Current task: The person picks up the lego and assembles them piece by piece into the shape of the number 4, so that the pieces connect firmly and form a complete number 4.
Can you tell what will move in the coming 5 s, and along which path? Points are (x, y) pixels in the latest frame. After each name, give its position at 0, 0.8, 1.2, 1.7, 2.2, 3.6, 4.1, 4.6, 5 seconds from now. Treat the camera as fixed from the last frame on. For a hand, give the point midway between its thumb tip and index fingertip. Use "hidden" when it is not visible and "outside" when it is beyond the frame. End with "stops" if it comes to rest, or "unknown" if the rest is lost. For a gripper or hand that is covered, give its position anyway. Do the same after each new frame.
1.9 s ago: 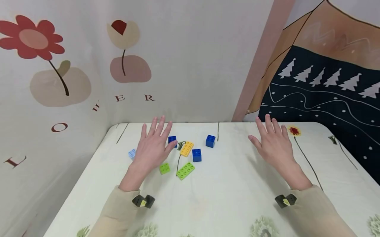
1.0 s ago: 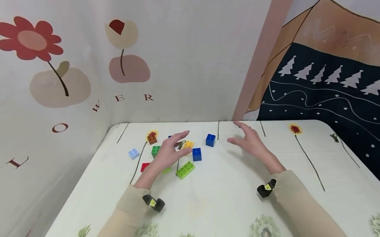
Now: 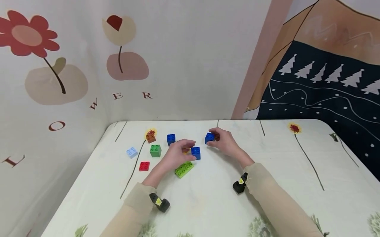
blue square brick: (210, 138) (215, 146) (218, 154) (223, 158) (223, 158) (221, 162) stops
blue square brick: (196, 153) (196, 153) (196, 153) (196, 153) (199, 151) (222, 152) stops
left hand: (191, 150) (192, 152) (192, 152) (192, 152) (194, 151) (219, 150) (220, 150) (222, 151) (222, 152)
right hand: (203, 137) (210, 145) (213, 153) (217, 158) stops

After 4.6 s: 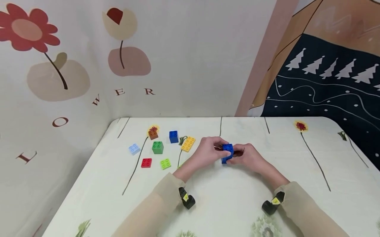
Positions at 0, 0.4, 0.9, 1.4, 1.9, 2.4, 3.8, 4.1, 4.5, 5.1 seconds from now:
long lime green plate: (186, 167) (186, 167) (186, 167) (186, 167) (186, 167) (187, 165) (198, 158) (204, 155) (211, 151) (219, 147)
left hand: (225, 149) (225, 150) (222, 149) (203, 153) (189, 159) (185, 162) (196, 159) (202, 156) (208, 152) (216, 148)

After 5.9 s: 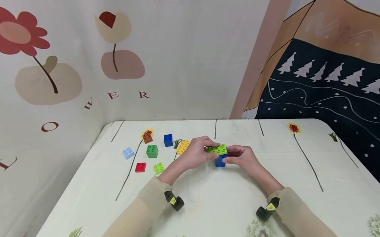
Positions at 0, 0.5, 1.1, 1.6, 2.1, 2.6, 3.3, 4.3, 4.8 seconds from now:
left hand: (215, 150) (215, 151) (215, 151) (215, 152) (215, 151) (192, 147) (180, 146) (183, 148) (183, 152)

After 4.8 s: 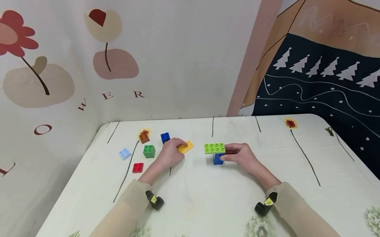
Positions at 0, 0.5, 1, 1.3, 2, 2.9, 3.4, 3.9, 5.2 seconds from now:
long yellow plate: (185, 147) (185, 147) (186, 148) (188, 147) (199, 145) (204, 147) stops
left hand: (180, 151) (181, 150) (182, 150) (184, 149) (195, 146) (200, 148) stops

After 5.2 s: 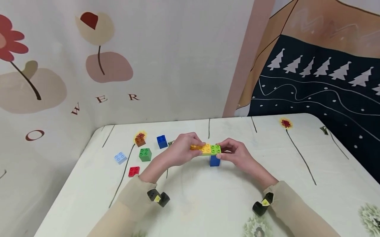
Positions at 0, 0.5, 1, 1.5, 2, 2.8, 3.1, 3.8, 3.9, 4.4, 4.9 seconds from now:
small lime green square plate: (150, 172) (150, 172) (150, 172) (150, 172) (150, 172) (151, 171) (152, 171) (158, 166) (161, 165) (172, 160) (180, 159)
left hand: (198, 151) (199, 150) (195, 148) (174, 146) (155, 156) (150, 168) (150, 171) (156, 165) (159, 164) (170, 159) (178, 156)

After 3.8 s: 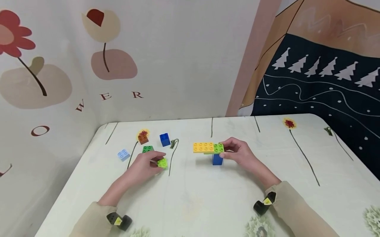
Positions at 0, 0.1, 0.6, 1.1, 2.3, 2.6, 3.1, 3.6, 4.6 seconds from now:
small lime green square plate: (162, 163) (165, 162) (176, 158) (185, 157) (200, 153) stops
left hand: (159, 163) (162, 162) (173, 157) (181, 155) (194, 148) (195, 149) (196, 147) (197, 145) (198, 145)

